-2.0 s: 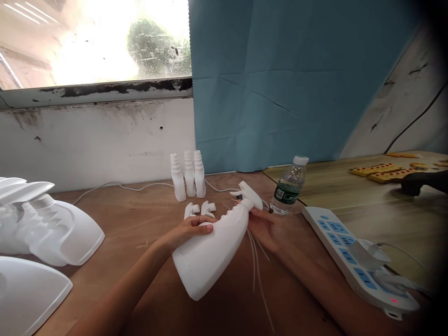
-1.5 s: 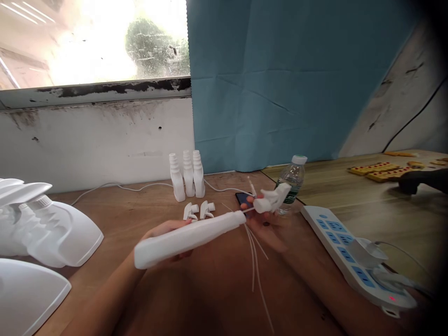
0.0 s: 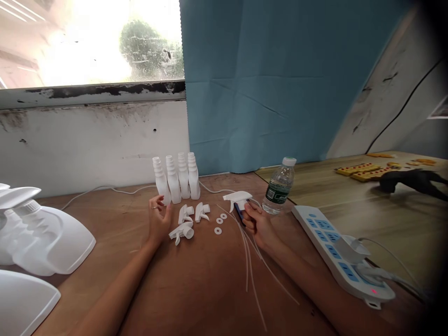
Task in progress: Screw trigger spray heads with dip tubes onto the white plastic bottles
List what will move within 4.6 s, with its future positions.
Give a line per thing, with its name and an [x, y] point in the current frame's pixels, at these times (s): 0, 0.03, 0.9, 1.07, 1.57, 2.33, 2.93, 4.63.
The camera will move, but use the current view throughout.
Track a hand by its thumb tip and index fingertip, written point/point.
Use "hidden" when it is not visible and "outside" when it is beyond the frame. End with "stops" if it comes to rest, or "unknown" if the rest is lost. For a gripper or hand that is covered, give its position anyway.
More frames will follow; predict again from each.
white trigger spray head: [238, 199] [240, 197] [233, 197] [231, 198] [207, 239] [193, 239] [193, 240] [194, 249]
thin translucent dip tube: [268, 267] [268, 267] [255, 251] [255, 251] hidden hidden hidden hidden
small screwdriver: hidden hidden hidden hidden [229, 240] [231, 243] [227, 255] [232, 249]
left hand: [169, 205]/[164, 196] [170, 209]/[166, 200] [197, 241]/[202, 238] [202, 246]/[207, 239] [206, 244]/[206, 237] [191, 224]/[192, 232] [192, 225]/[190, 233] [200, 233]/[195, 242]
right hand: [243, 204]/[250, 211] [242, 204]/[249, 211] [237, 204]/[233, 197] [236, 205]/[232, 195] [214, 249]/[209, 232] [220, 241]/[214, 239] [218, 251]/[207, 256] [221, 248]/[224, 262]

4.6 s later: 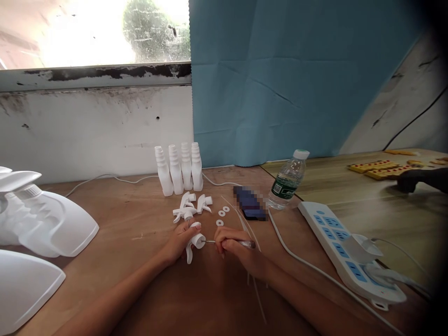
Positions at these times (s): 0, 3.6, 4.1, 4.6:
white plastic bottle: hidden [244, 289] [196, 261] [193, 263]
white trigger spray head: [195, 240] hidden [204, 212] [204, 212]
white trigger spray head: hidden [232, 213] [242, 197] [242, 199]
left hand: [202, 224]/[196, 233] [229, 221]/[222, 202] [187, 257]/[197, 226] [184, 263]/[204, 233]
right hand: [223, 240]/[225, 255] [237, 219]/[224, 223] [243, 206]/[233, 205] [237, 214]/[231, 207]

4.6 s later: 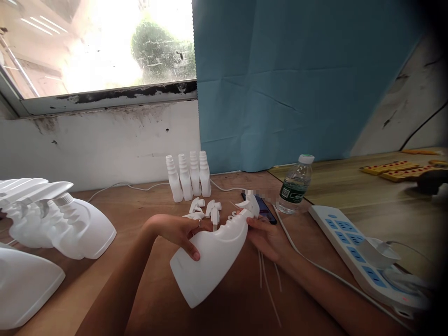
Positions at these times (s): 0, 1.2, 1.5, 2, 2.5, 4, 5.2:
white plastic bottle: [208, 261] [134, 176] [150, 186] stops
white trigger spray head: [215, 216] [215, 216] [215, 216] [215, 216] [215, 213] [201, 219] [201, 219]
white trigger spray head: [250, 203] [284, 187] [265, 193] [260, 191] [256, 195] [229, 228] [220, 226]
thin translucent dip tube: hidden [246, 210] [252, 251] [275, 250] [275, 275] [286, 290] [286, 290]
small screwdriver: hidden hidden hidden hidden hidden [248, 239] [257, 232]
left hand: [199, 263]/[215, 235] [137, 184]/[122, 179] [152, 194]/[141, 190] [180, 190]/[177, 185] [212, 218]/[215, 221] [239, 240]/[231, 223] [221, 213]/[218, 222]
right hand: [246, 217]/[240, 212] [274, 194]/[277, 197] [265, 198]/[267, 202] [264, 196]/[260, 198] [261, 196]/[270, 208] [238, 235]/[230, 224] [244, 219]/[240, 227]

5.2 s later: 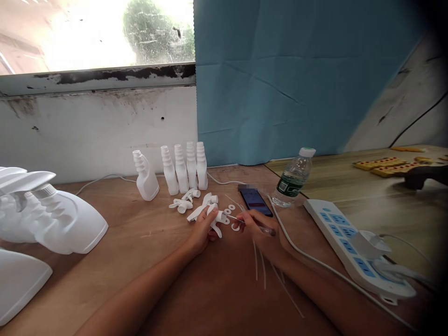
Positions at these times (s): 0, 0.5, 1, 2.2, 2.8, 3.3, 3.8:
white plastic bottle: hidden hidden hidden [76, 226] [72, 219] [118, 202] [211, 228]
white trigger spray head: [218, 219] [221, 225] hidden [196, 223] stops
white trigger spray head: hidden hidden hidden hidden [31, 182] [108, 163] [265, 223]
small screwdriver: [255, 226] [259, 225] [246, 239] [265, 214] [264, 213] [263, 212] hidden
left hand: [219, 207]/[216, 215] [227, 214]/[224, 224] unknown
right hand: [243, 212]/[238, 221] [247, 212]/[247, 226] [230, 234]/[222, 228] [256, 201]/[238, 209] [254, 203]/[239, 213] [252, 202]/[236, 211] [249, 226]/[242, 208]

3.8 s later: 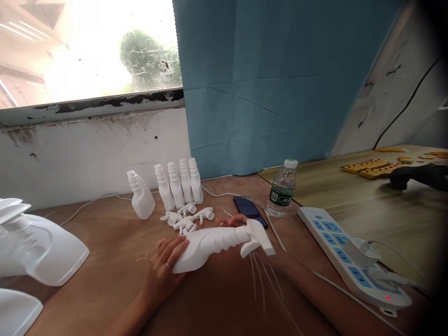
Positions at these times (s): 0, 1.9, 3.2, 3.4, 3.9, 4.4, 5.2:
white plastic bottle: [203, 247] [112, 207] [141, 195] stops
white trigger spray head: [256, 238] [244, 206] [248, 199] [249, 198] [203, 250] [195, 249] [196, 256]
thin translucent dip tube: hidden [257, 268] [272, 273] [274, 280] hidden hidden hidden
small screwdriver: hidden [255, 215] [262, 214] [260, 215] [235, 264] [233, 259] [233, 266]
left hand: [187, 260]/[188, 242] [129, 215]/[110, 216] [166, 227]/[167, 222] [199, 259]/[206, 254] [209, 252]/[208, 245] [200, 241]/[202, 245] [199, 245]/[202, 250]
right hand: [239, 243]/[233, 224] [248, 214]/[237, 214] [249, 207]/[242, 207] [248, 209]/[244, 205] [220, 270]/[209, 247] [220, 255]/[221, 258] [220, 269]/[216, 271]

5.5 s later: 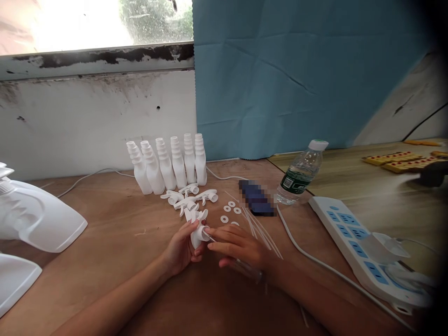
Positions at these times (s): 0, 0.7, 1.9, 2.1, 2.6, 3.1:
white plastic bottle: [49, 218] [49, 218] [35, 217] [54, 209] [151, 203] [222, 255]
white trigger spray head: [199, 234] [168, 217] [165, 222] stops
white trigger spray head: hidden hidden outside [10, 171] [188, 160] [265, 190]
small screwdriver: [238, 260] [273, 210] [255, 207] [255, 208] [253, 206] [275, 209]
left hand: [200, 221]/[206, 225] [173, 211]/[175, 210] [66, 209]/[39, 215] [77, 207]/[43, 213] [148, 219]/[138, 204] [210, 276]/[207, 247]
right hand: [221, 265]/[207, 249] [262, 195]/[246, 208] [246, 208]/[251, 227] [246, 208]/[251, 227] [246, 207]/[238, 211] [260, 206]/[254, 206]

